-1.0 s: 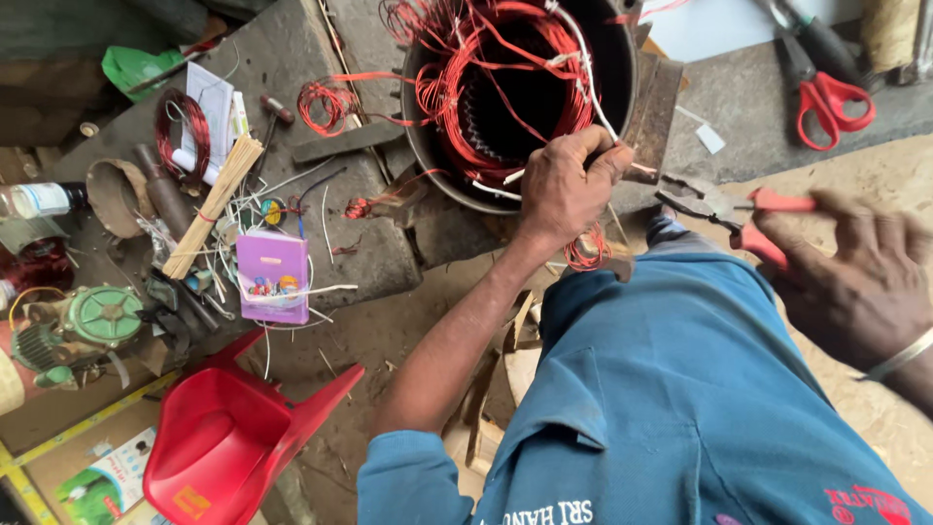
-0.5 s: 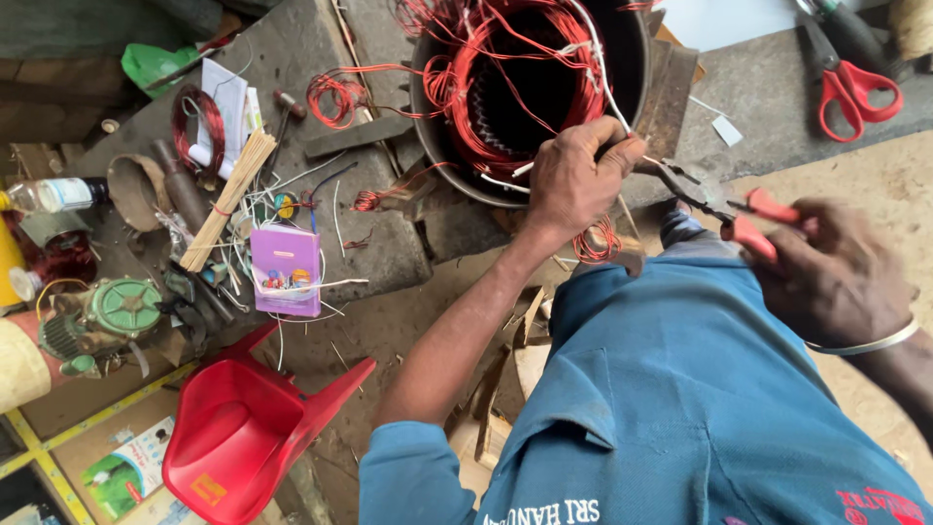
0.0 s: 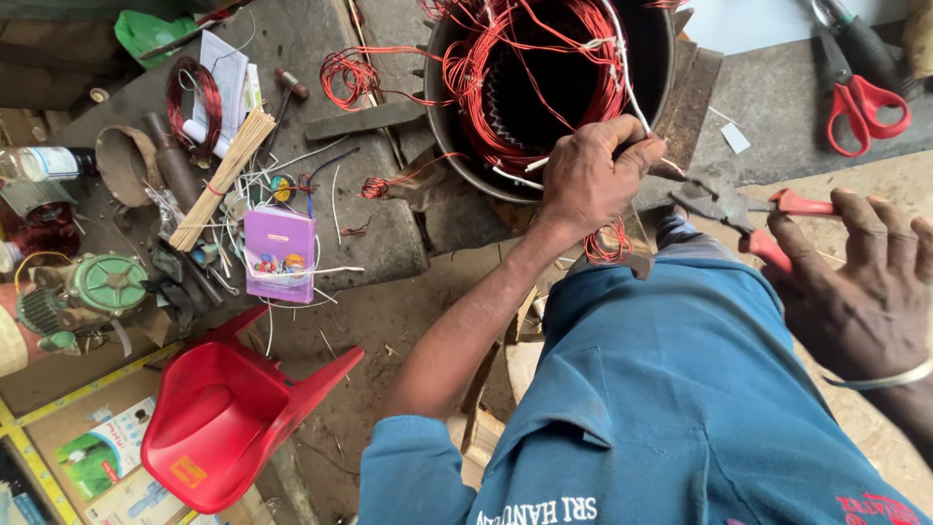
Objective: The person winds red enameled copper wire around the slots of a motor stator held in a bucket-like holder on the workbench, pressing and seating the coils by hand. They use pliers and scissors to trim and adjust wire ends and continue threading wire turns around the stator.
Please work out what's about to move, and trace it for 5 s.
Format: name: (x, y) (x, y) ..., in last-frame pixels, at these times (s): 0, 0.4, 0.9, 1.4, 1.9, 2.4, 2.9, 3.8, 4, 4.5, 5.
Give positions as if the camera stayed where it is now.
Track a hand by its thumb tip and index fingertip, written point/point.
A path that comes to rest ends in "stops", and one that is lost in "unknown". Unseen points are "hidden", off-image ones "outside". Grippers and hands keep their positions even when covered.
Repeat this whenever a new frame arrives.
red-handled pliers: (752, 217) (753, 211) (728, 251) (732, 228) (722, 261) (744, 248) (739, 273) (690, 188) (690, 189) (690, 172) (686, 174)
left hand: (663, 143)/(642, 154) (662, 143)/(640, 151) (658, 137)/(635, 147) (656, 145)/(637, 153) (661, 147)/(645, 154) (666, 153)/(641, 165) (663, 156)/(641, 169) (650, 122)/(650, 153) (652, 116)/(651, 147) (655, 110)/(654, 134) (661, 107)/(641, 142)
right hand: (769, 271)/(778, 223) (769, 253)/(787, 226) (755, 302)/(729, 280) (754, 288)/(765, 241) (748, 319)/(727, 294) (755, 303)/(757, 265) (743, 315)/(751, 297) (670, 230)/(698, 194) (670, 230)/(693, 200) (681, 192)/(733, 169) (672, 203)/(713, 197)

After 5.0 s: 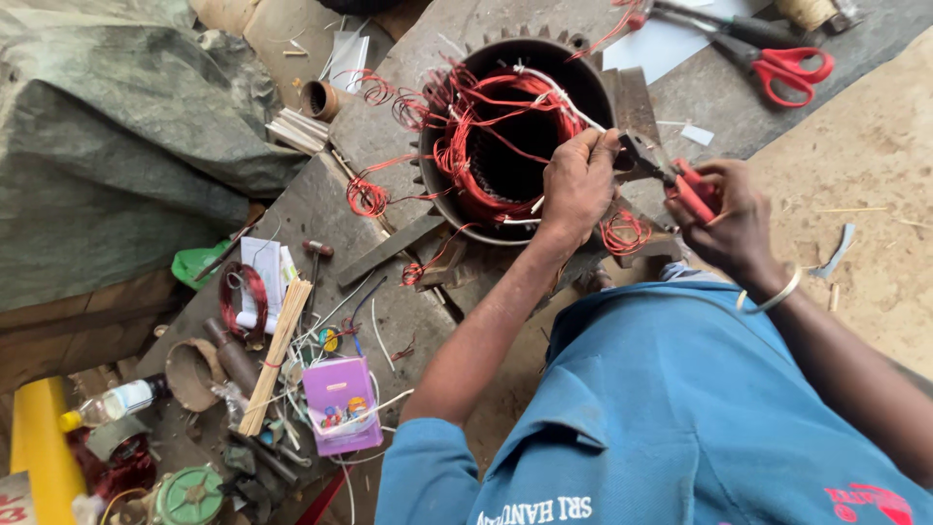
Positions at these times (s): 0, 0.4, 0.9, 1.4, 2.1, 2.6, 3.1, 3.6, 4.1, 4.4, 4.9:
red-handled pliers: (672, 176) (818, 117) (761, 171) (746, 177) (763, 180) (770, 192) (797, 193) (758, 198) (769, 184) (739, 186) (739, 209)
left hand: (619, 131)/(618, 164) (623, 132)/(628, 156) (630, 147)/(620, 171) (627, 147)/(610, 167) (636, 146)/(619, 168) (642, 148)/(625, 170) (639, 145)/(627, 167) (639, 146)/(625, 171) (626, 144)/(618, 162) stops
right hand: (674, 205)/(707, 185) (773, 150)/(752, 157) (814, 212)/(807, 164) (799, 201)/(790, 179) (811, 209)/(808, 177) (811, 224)/(823, 209) (849, 227)/(822, 198) (785, 233)/(799, 217) (818, 237)/(792, 192) (777, 229)/(770, 186) (843, 226)/(800, 238)

